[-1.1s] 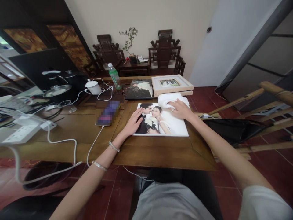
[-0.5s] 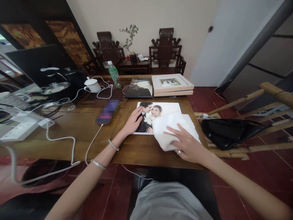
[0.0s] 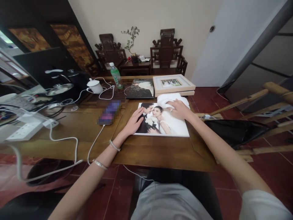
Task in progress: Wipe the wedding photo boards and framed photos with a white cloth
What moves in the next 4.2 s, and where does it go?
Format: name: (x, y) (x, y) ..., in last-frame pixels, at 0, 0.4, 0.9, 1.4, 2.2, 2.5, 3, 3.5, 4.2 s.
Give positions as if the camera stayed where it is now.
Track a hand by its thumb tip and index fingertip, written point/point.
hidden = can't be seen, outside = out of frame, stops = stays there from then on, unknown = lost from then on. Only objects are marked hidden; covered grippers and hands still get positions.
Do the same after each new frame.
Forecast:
white folded cloth: (173, 102) (176, 128) (168, 109) (171, 131) (166, 103) (167, 127) (162, 107) (161, 116) (158, 107)
left hand: (144, 117)/(146, 109) (144, 117)/(146, 109) (144, 117)/(146, 109) (144, 117)/(146, 109) (144, 117)/(146, 109) (144, 117)/(146, 109) (144, 117)/(146, 109) (143, 116)/(146, 109) (140, 112)/(142, 106)
right hand: (169, 108)/(164, 108) (177, 144)/(168, 142) (172, 119)/(158, 117) (175, 146)/(161, 147) (164, 110)/(155, 109) (170, 140)/(157, 140) (162, 117)/(151, 115) (164, 128)/(152, 127) (156, 117)/(145, 115)

